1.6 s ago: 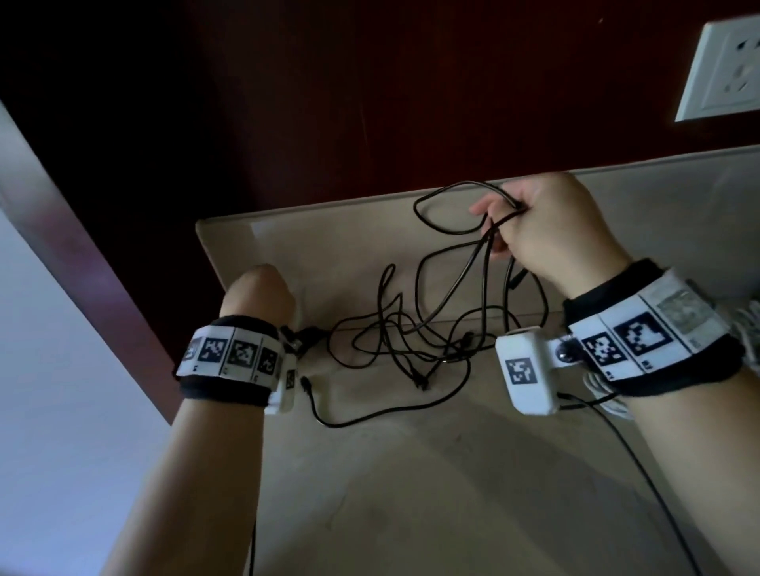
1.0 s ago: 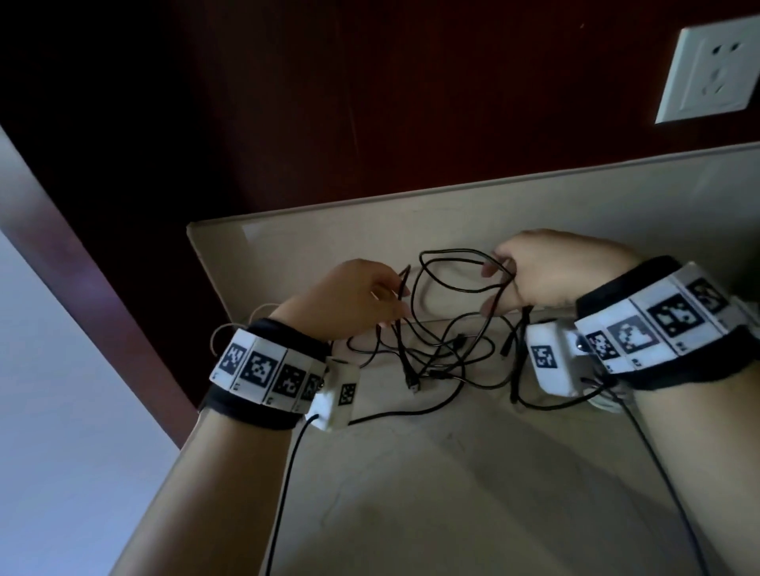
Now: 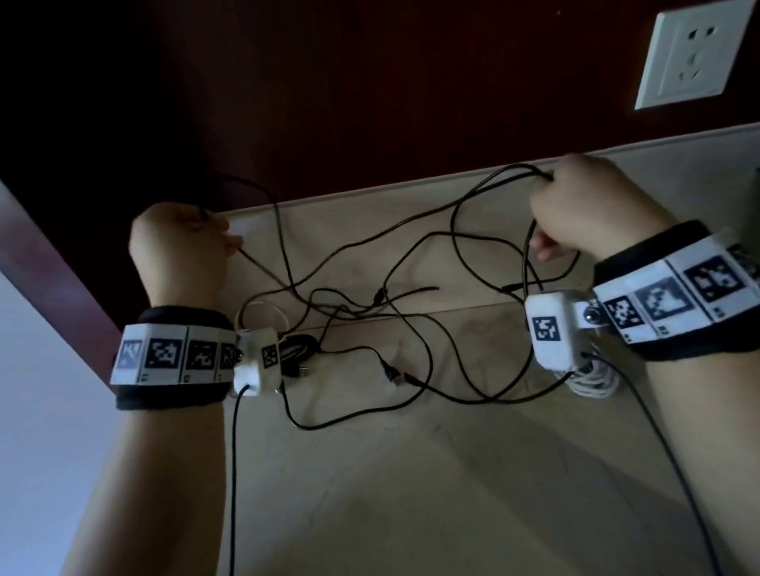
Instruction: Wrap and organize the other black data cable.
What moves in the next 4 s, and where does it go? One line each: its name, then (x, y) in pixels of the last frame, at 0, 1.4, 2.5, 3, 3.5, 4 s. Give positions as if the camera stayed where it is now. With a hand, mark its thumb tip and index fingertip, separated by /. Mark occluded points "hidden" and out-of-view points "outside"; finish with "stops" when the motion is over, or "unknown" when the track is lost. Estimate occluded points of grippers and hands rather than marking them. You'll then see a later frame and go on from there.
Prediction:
black data cable: (481, 226) (448, 227) (465, 187) (403, 246) (459, 245) (497, 222)
black data cable: (344, 315) (394, 337) stops
left hand: (224, 228)/(219, 229) (443, 314)/(430, 239) (412, 269)/(422, 235) (406, 223)/(404, 242) (390, 245)/(406, 250) (345, 237)/(358, 245)
right hand: (545, 187)/(536, 212) (476, 137)/(464, 168) (460, 115)/(447, 159) (407, 232)/(396, 224) (387, 213)/(386, 216) (438, 171)/(432, 173)

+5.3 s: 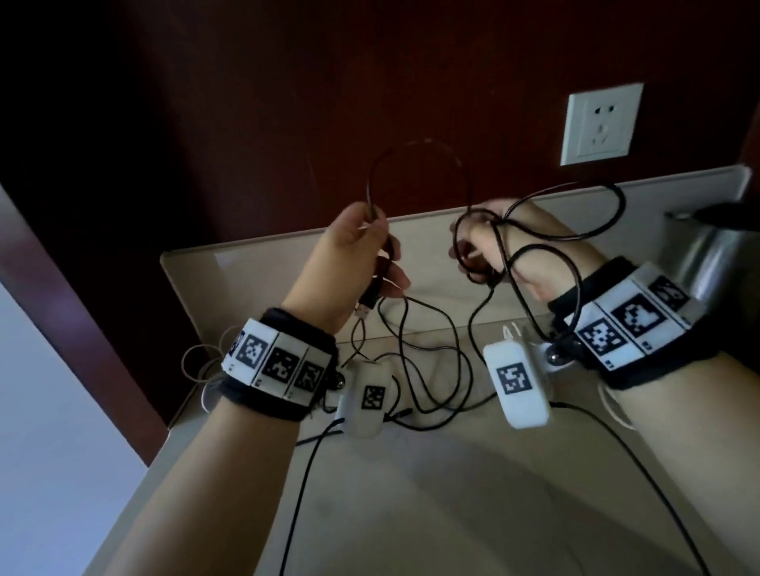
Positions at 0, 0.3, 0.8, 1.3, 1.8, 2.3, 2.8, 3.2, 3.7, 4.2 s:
black data cable: (493, 232) (517, 285) (501, 388) (500, 400) (473, 357) (432, 278) (453, 252) (410, 238) (389, 262) (387, 279)
left hand: (381, 218)/(390, 233) (443, 259)/(453, 269) (465, 282)/(486, 270) (488, 268)/(514, 281) (452, 205)/(475, 249) (344, 175)/(361, 193) (455, 258)/(448, 274) (361, 201)/(390, 215) (331, 202)/(346, 225) (348, 208)/(339, 228)
right hand: (460, 221)/(450, 236) (512, 300)/(534, 320) (513, 366)/(528, 289) (608, 479)/(566, 465) (450, 295)/(464, 303) (415, 260)/(424, 292) (468, 219)/(462, 237) (437, 236)/(429, 258) (408, 270)/(419, 321) (475, 275)/(481, 304)

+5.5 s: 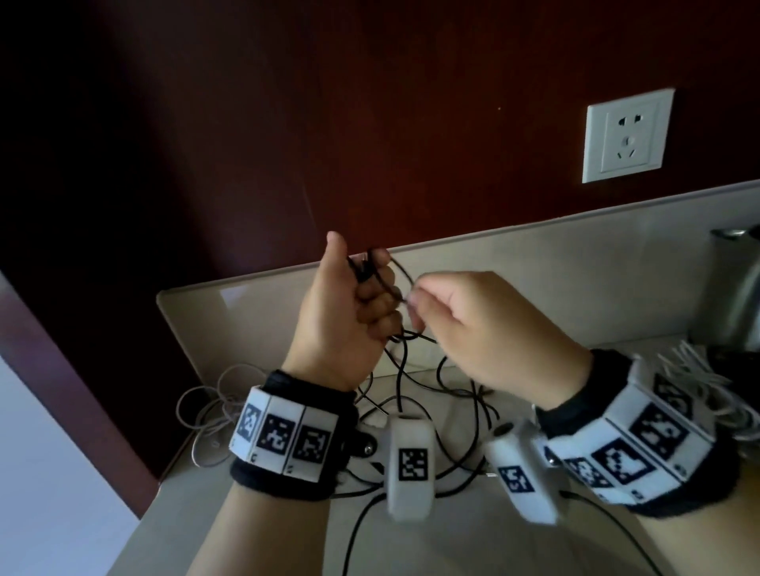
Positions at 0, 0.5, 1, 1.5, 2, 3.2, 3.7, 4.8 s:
black data cable: (386, 291) (396, 284) (398, 293) (392, 294) (339, 300) (388, 312) (342, 303) (394, 312)
left hand: (339, 232)/(382, 263) (342, 231)/(348, 290) (396, 255)/(405, 265) (377, 238)/(402, 241) (332, 246)/(333, 245) (416, 280)/(419, 273) (316, 259)/(325, 258) (398, 281)/(418, 266)
right hand: (411, 291)/(419, 330) (425, 265)/(446, 264) (419, 283)/(424, 321) (411, 283)/(410, 323) (417, 355)/(405, 379) (386, 328)/(393, 344) (403, 337)/(419, 390) (441, 303)/(441, 291)

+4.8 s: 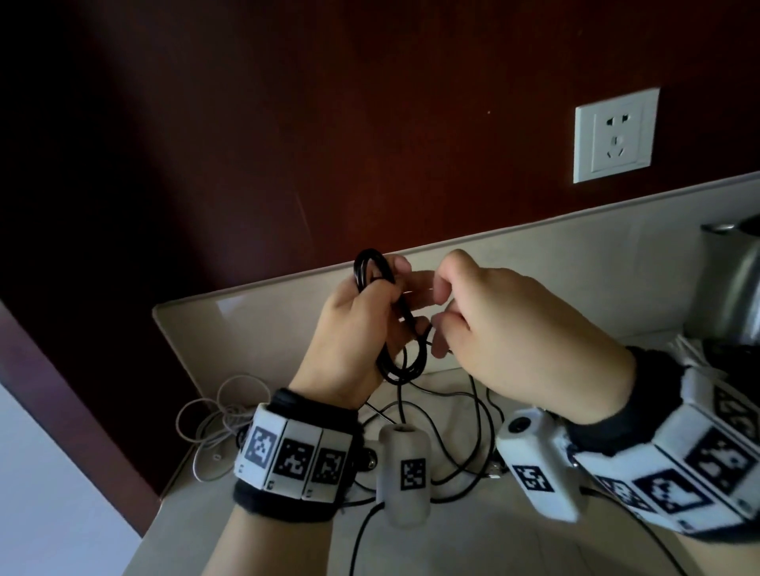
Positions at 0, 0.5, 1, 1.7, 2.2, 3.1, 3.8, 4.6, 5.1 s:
black data cable: (392, 318) (386, 304) (401, 313) (358, 314) (383, 324) (339, 311) (397, 327) (373, 304) (393, 301)
left hand: (396, 287)/(415, 272) (394, 294)/(407, 284) (381, 244)/(424, 268) (362, 294)/(354, 265) (389, 313)/(401, 279) (336, 307)/(343, 276) (411, 269)/(421, 287) (365, 266)/(371, 263) (382, 232)/(411, 266)
right hand: (438, 308)/(438, 296) (403, 311)/(448, 301) (402, 290)/(408, 338) (375, 370)/(410, 384) (427, 321)/(447, 341) (418, 312)/(412, 353) (397, 307)/(407, 336) (374, 354)/(386, 306) (379, 342)/(390, 333)

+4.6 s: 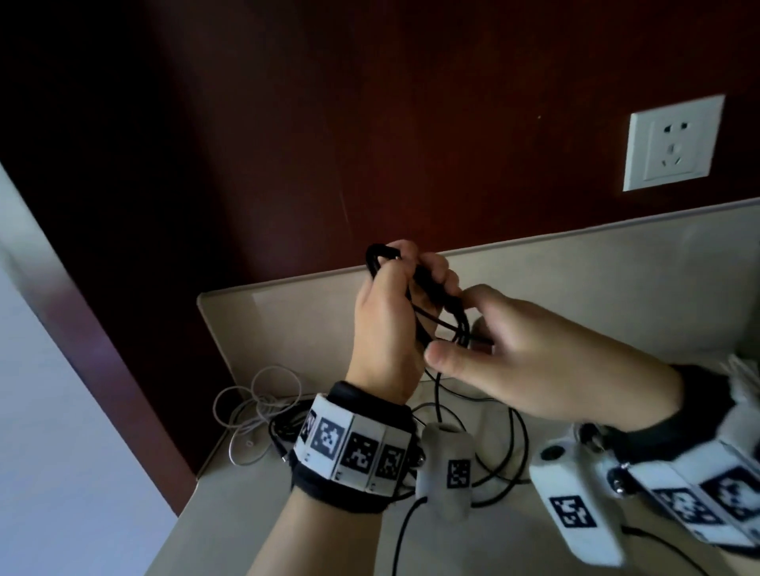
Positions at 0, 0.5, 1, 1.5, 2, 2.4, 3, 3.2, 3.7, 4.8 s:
black data cable: (422, 303) (442, 301) (446, 304) (499, 315) (451, 273) (458, 274) (464, 293) (452, 264) (521, 377) (486, 250)
left hand: (413, 265)/(420, 262) (435, 232)/(461, 267) (453, 252)/(421, 235) (499, 318)/(483, 317) (439, 276)/(437, 294) (462, 298)/(473, 301) (457, 304)/(474, 325) (451, 278)/(462, 286) (493, 381)/(492, 401) (476, 239)/(492, 241)
right hand: (429, 351)/(432, 305) (426, 340)/(435, 333) (459, 331)/(479, 352) (501, 320)/(527, 338) (498, 278)/(491, 303) (485, 287)/(515, 325) (481, 302)/(479, 301) (472, 295)/(486, 300) (483, 340)/(485, 336) (500, 249)/(496, 251)

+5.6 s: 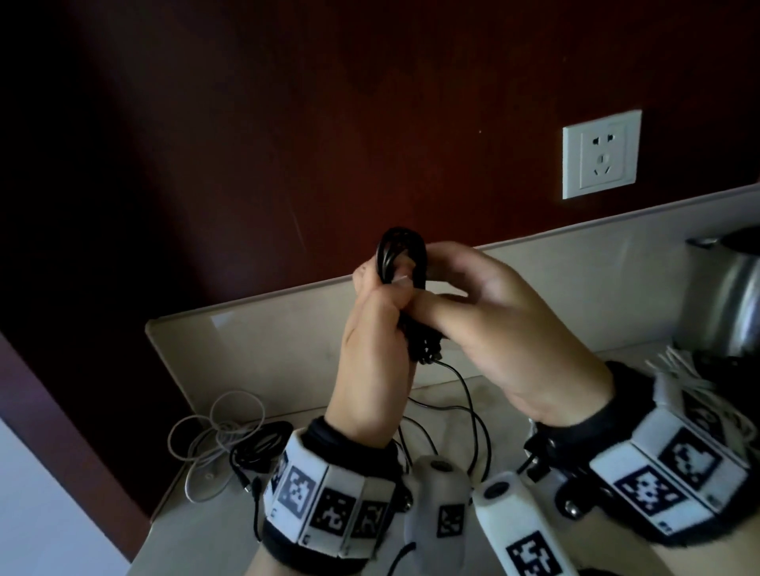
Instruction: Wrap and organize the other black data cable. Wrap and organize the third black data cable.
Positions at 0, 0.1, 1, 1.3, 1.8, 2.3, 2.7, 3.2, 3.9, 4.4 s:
black data cable: (411, 295) (413, 298) (432, 266) (428, 272) (414, 291) (426, 314) (587, 380) (642, 495) (624, 505) (611, 512)
black data cable: (445, 428) (445, 428) (445, 428) (445, 428) (445, 428) (445, 428) (445, 428) (445, 428) (445, 428) (319, 449)
left hand: (412, 275)/(434, 242) (413, 269)/(431, 240) (431, 272)/(420, 262) (428, 269)/(416, 280) (405, 284)/(405, 288) (415, 302)/(408, 299) (476, 326)/(461, 312) (500, 334)/(487, 321) (272, 312)/(279, 308) (295, 310)/(305, 310)
right hand: (395, 296)/(393, 261) (407, 291)/(406, 275) (434, 287)/(414, 271) (429, 291)/(433, 278) (402, 331)/(412, 303) (413, 354)/(423, 321) (561, 427)/(583, 378) (575, 434)/(618, 393) (370, 536)/(411, 476) (394, 379)/(400, 389)

